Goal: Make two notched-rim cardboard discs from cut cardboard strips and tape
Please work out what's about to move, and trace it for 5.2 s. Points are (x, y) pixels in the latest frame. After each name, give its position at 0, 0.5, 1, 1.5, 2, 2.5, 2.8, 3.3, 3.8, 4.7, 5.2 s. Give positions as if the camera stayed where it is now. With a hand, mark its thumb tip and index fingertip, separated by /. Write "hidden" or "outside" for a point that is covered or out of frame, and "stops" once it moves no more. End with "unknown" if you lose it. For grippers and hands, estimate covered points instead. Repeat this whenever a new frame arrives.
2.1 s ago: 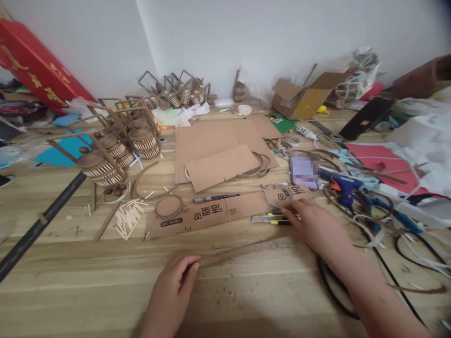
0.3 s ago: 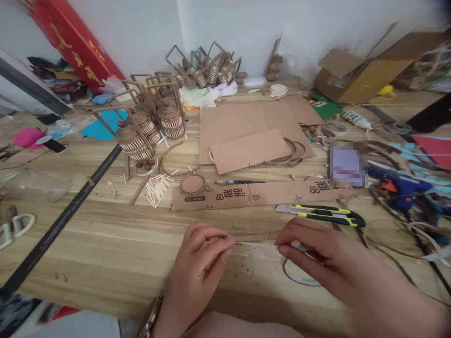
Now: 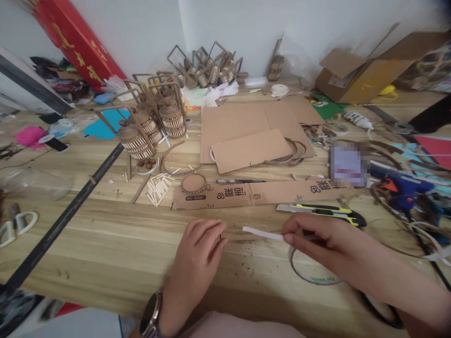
roll of white double-sided tape: (315, 263) (281, 256) (281, 257) (281, 263) (267, 260) (266, 254) (267, 253) stops
narrow cardboard strip: (252, 238) (249, 235) (247, 236) (239, 238) (228, 236) stops
left hand: (224, 237)/(230, 228) (230, 237)/(234, 243) (222, 237)/(227, 240) (209, 244)/(220, 231) (208, 245)/(219, 234) (210, 243)/(220, 244) (213, 244)/(220, 245) (215, 243)/(220, 246) (214, 242)/(219, 246) (213, 243)/(217, 250) (210, 243)/(214, 250)
right hand: (278, 235)/(287, 248) (254, 221)/(259, 229) (255, 222)/(260, 230) (249, 233)/(256, 237) (236, 240)/(245, 245) (238, 239)/(246, 243) (236, 237)/(246, 242) (240, 237)/(247, 243) stops

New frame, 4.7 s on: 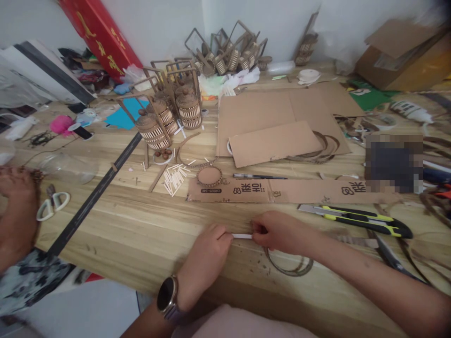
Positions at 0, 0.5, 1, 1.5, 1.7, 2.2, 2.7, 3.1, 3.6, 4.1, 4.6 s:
roll of white double-sided tape: (290, 254) (289, 254) (289, 255) (291, 253) (291, 252) (290, 250) (290, 251) (293, 256) (324, 242) (348, 252) (347, 255)
narrow cardboard strip: (244, 234) (243, 234) (245, 235) (247, 234) (247, 234) (248, 235) (250, 235) (255, 235) (268, 235) (276, 236) (277, 236)
left hand: (228, 238)/(232, 245) (225, 237)/(228, 245) (235, 238)/(238, 244) (241, 240)/(242, 244) (242, 240)/(242, 245) (243, 243)/(244, 242) (244, 246)/(244, 246) (250, 244)/(249, 246) (247, 242)/(249, 248) stops
right hand: (259, 236)/(263, 244) (258, 237)/(259, 243) (258, 237)/(260, 243) (259, 234)/(263, 243) (259, 234)/(262, 242) (257, 234)/(260, 240) (257, 233)/(260, 243) (260, 235)/(270, 251) (297, 236)/(300, 242) (314, 236)/(321, 244) (312, 235)/(314, 239)

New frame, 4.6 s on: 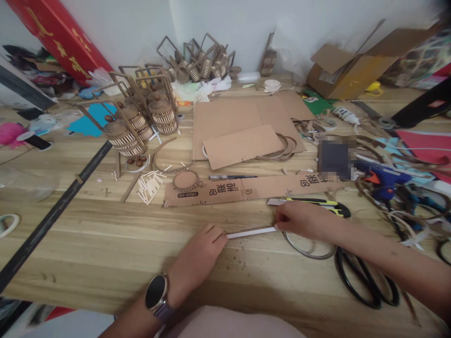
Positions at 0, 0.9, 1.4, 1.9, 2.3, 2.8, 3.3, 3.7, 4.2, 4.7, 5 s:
narrow cardboard strip: (250, 230) (250, 230) (244, 232) (249, 231) (247, 231) (247, 231) (248, 230) (249, 231) (249, 230) (249, 231) (240, 234)
plain cardboard disc: hidden hidden hidden hidden hidden hidden hidden (310, 170) (307, 175) (293, 168) (258, 222)
left hand: (221, 240)/(227, 246) (222, 243)/(225, 247) (276, 264)/(274, 239) (226, 262)/(235, 244) (204, 240)/(215, 241) (206, 241)/(215, 242) (201, 238)/(215, 240) (200, 240)/(216, 242) (203, 239)/(216, 243) (207, 238)/(217, 240) (209, 238)/(218, 238)
right hand: (279, 225)/(282, 229) (279, 225)/(282, 230) (278, 223)/(281, 229) (277, 225)/(280, 228) (281, 222)/(286, 233) (284, 218)/(289, 222) (298, 171)/(298, 167) (300, 173)/(299, 168) (304, 178)/(306, 176) (301, 165)/(298, 168) (264, 220)/(257, 221)

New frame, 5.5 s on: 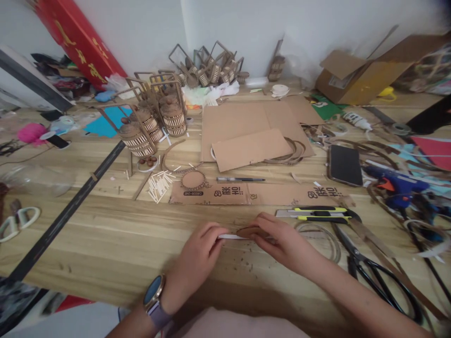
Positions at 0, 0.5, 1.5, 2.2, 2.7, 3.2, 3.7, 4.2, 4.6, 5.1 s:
roll of white double-sided tape: (316, 244) (316, 244) (316, 244) hidden hidden (301, 251) (316, 265) (350, 265) (359, 272) (357, 280)
narrow cardboard strip: (235, 237) hidden hidden (279, 236) (280, 238) (253, 235) (258, 236) (261, 236) (259, 237) (257, 237)
plain cardboard disc: (249, 231) (251, 231) (257, 232) (263, 235) (261, 234) (229, 216) stops
left hand: (220, 239)/(229, 233) (239, 234)/(246, 227) (254, 234)/(258, 234) (255, 236)/(261, 238) (247, 234)/(255, 233) (224, 228)/(230, 221) (264, 237)/(267, 247) (265, 238)/(268, 246) (264, 239)/(268, 247) (260, 237)/(269, 246)
right hand: (254, 233)/(246, 235) (256, 235)/(249, 239) (259, 238)/(253, 242) (294, 239)/(290, 237) (290, 237)/(287, 241) (281, 242)/(280, 236) (290, 234)/(308, 248) (306, 240)/(322, 253) (316, 247)/(325, 255) (314, 248)/(320, 254)

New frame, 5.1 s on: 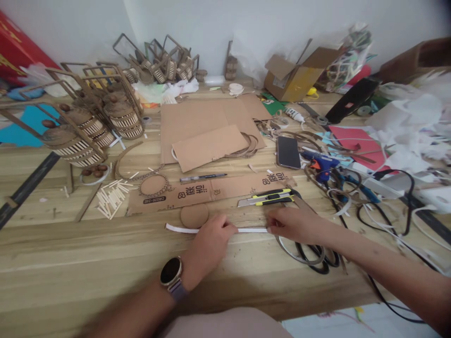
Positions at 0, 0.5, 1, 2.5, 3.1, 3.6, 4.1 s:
roll of white double-sided tape: (301, 245) (298, 246) (299, 246) (279, 228) (274, 224) (270, 221) (270, 221)
narrow cardboard strip: (224, 230) (223, 229) (219, 229) (197, 232) (185, 254) (191, 272) (196, 229)
left hand: (225, 229)/(235, 236) (228, 234)/(236, 236) (261, 242)/(261, 241) (241, 218)/(246, 223) (249, 238)/(254, 243) (246, 244)/(252, 229) (213, 228)/(219, 224)
right hand: (270, 228)/(275, 231) (270, 227)/(275, 232) (270, 227)/(275, 233) (264, 228)/(265, 234) (274, 226)/(270, 202) (257, 237)/(254, 234) (254, 228)/(255, 238)

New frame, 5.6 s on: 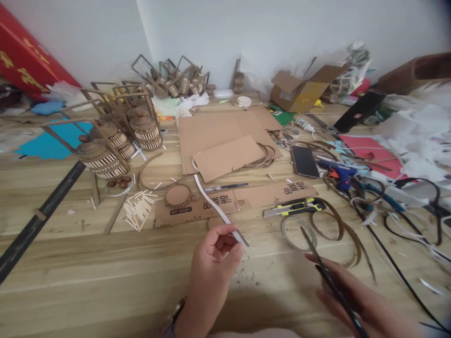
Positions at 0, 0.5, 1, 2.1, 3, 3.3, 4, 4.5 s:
narrow cardboard strip: (219, 209) (202, 205) (205, 205) (225, 206) (229, 211) (229, 208) (233, 210) (236, 212)
large black scissors: (331, 284) (245, 270) (247, 266) (275, 277) (276, 277) (278, 277) (280, 277) (283, 277)
left hand: (240, 243)/(237, 230) (219, 238)/(217, 222) (222, 239)/(222, 220) (247, 246)/(245, 221) (240, 222)/(241, 247) (242, 226)/(244, 246) (247, 231)/(249, 250) (250, 232)/(251, 253)
right hand: (312, 291)/(304, 261) (248, 282)/(230, 267) (254, 272)/(231, 269) (278, 295)/(254, 286) (281, 297)/(256, 286) (285, 297)/(260, 288) (279, 286)/(258, 282) (282, 283)/(251, 273)

